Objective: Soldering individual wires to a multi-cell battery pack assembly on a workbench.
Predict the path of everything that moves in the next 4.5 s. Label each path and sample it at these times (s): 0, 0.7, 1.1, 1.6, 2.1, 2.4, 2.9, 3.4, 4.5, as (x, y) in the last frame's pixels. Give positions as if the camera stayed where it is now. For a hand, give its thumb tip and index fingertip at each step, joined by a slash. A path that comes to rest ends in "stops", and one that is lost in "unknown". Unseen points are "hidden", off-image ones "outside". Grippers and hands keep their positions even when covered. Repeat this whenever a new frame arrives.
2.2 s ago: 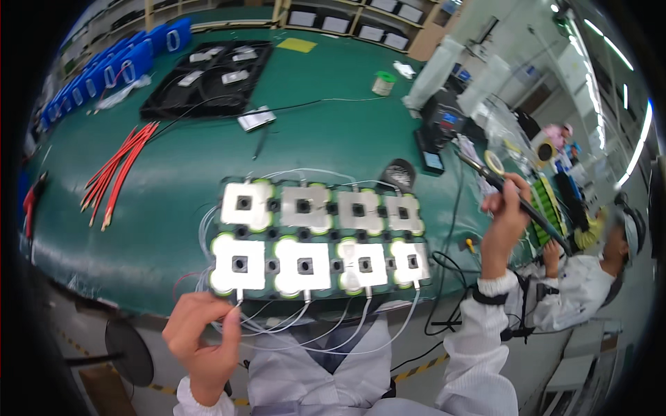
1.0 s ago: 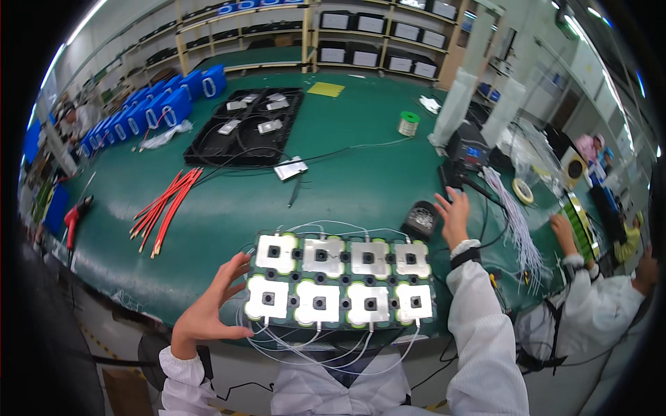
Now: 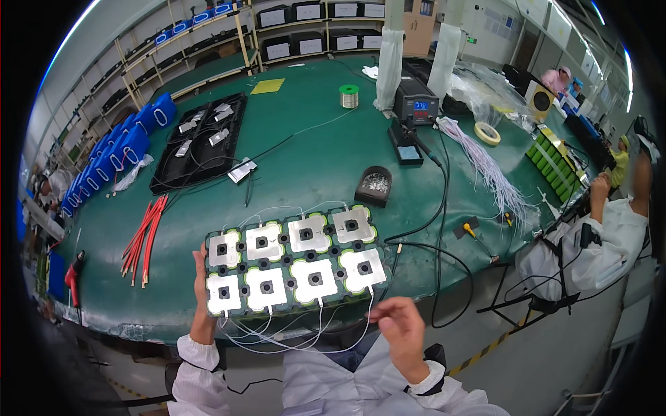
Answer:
left hand: (193, 250)/(220, 239) (227, 346)/(215, 333) (274, 332)/(271, 327) (279, 325)/(279, 314) (240, 327)/(236, 324) (240, 332)/(238, 324) (220, 227)/(239, 231) (229, 254)/(236, 247) (219, 230)/(228, 191)
right hand: (386, 317)/(385, 304) (370, 305)/(389, 294) (322, 316)/(321, 316) (331, 302)/(328, 308) (409, 274)/(401, 270) (334, 180)/(337, 177) (341, 216)/(351, 220) (312, 199)/(323, 205) (314, 175)/(307, 179)

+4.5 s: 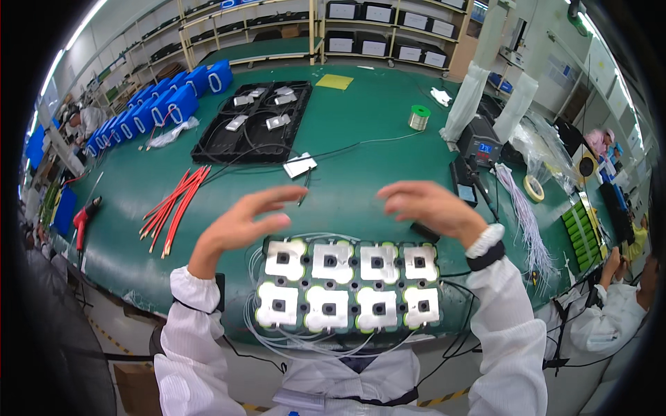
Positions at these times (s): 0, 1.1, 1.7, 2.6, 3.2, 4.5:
green-cell battery pack with wires: (349, 286) (350, 281) (349, 281) (333, 290) (331, 288) (318, 255)
left hand: (290, 235)/(301, 192) (273, 324)/(266, 234) (277, 337)/(266, 263) (265, 318)/(309, 326) (281, 323)/(313, 325) (208, 320)/(204, 319)
right hand: (397, 204)/(384, 202) (407, 326)/(436, 255) (420, 327)/(425, 250) (337, 223)/(350, 258) (318, 221)/(344, 254) outside

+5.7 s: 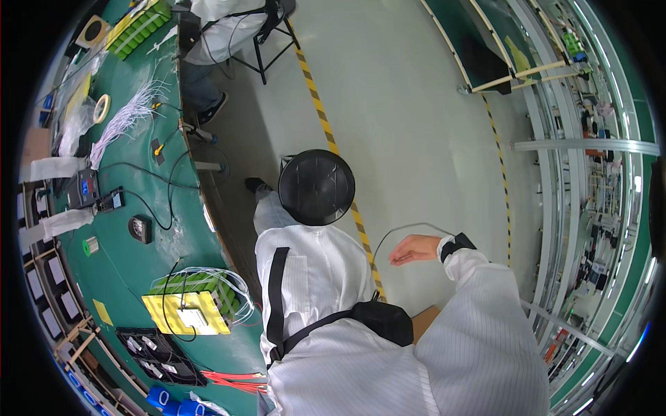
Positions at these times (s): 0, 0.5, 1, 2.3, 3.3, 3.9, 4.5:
single red cable: hidden hidden hidden hidden hidden (245, 410) (190, 311)
left hand: (285, 355)/(289, 356) (325, 341)/(327, 342) (244, 317)/(243, 313) (198, 353)/(201, 353) (244, 368)/(242, 372) (238, 410)/(239, 410) (228, 334)/(224, 327)
right hand: (396, 254)/(392, 258) (324, 211)/(316, 208) (208, 277)/(207, 259) (191, 236)/(191, 237) (266, 203)/(271, 194) (231, 220)/(242, 224) (165, 269)/(176, 272)

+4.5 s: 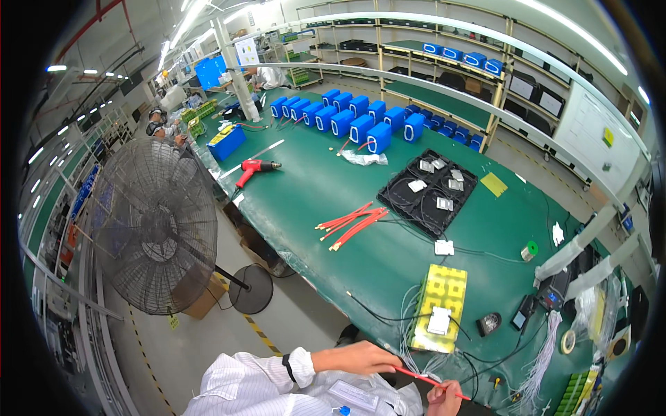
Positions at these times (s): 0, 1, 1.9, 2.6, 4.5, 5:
single red cable: (427, 380) (405, 374) (369, 337) (361, 270) stops
strand of solder wire: (491, 255) (491, 255) (491, 255) (491, 255) (396, 276) (403, 293)
left hand: (392, 370)/(396, 366) (353, 356)/(354, 359) (366, 339)/(363, 342) (384, 264)/(389, 251) (335, 252)/(339, 247) (377, 266)/(389, 257)
right hand: (454, 384)/(445, 386) (455, 392)/(451, 389) (388, 400)/(383, 404) (341, 394)/(347, 393) outside outside

